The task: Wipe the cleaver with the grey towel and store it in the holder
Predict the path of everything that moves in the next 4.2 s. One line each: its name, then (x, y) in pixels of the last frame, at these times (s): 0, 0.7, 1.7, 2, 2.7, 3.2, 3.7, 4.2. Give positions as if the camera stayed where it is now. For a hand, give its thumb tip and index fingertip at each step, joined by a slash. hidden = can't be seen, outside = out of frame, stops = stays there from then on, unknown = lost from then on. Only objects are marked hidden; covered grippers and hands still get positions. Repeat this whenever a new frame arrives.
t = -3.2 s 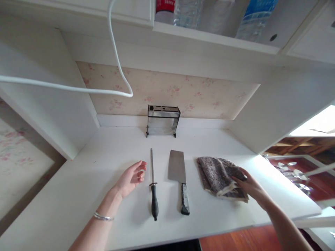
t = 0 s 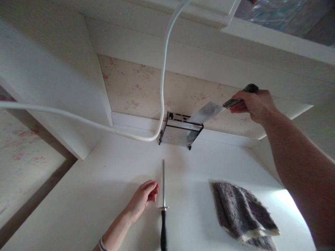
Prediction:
steel cleaver with dark handle: (217, 109) (200, 118) stops
honing steel with black handle: (164, 208) (164, 208) (192, 179) (191, 99) (184, 84) (194, 87) (188, 112) (188, 115)
left hand: (157, 183)/(160, 189) (159, 184)/(161, 191) (193, 182)/(198, 183) (200, 99)/(193, 95) (190, 78)/(183, 79) (201, 85)/(194, 84) (192, 115)/(186, 116) (169, 107)/(168, 107)
right hand: (233, 95)/(233, 100) (197, 118)/(199, 119) (205, 174)/(201, 175) (204, 179)/(200, 179) stops

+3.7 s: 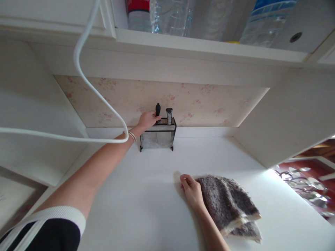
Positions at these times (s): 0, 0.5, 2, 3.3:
steel cleaver with dark handle: (169, 119) (169, 119) hidden (218, 133)
honing steel with black handle: (158, 115) (158, 118) hidden (205, 130)
black-framed knife holder: (158, 135) (158, 135) hidden (198, 149)
left hand: (162, 117)/(158, 119) (136, 114)/(137, 114) unknown
right hand: (182, 177)/(179, 179) (181, 178)/(179, 181) (182, 178)/(180, 181) (153, 210)/(151, 216)

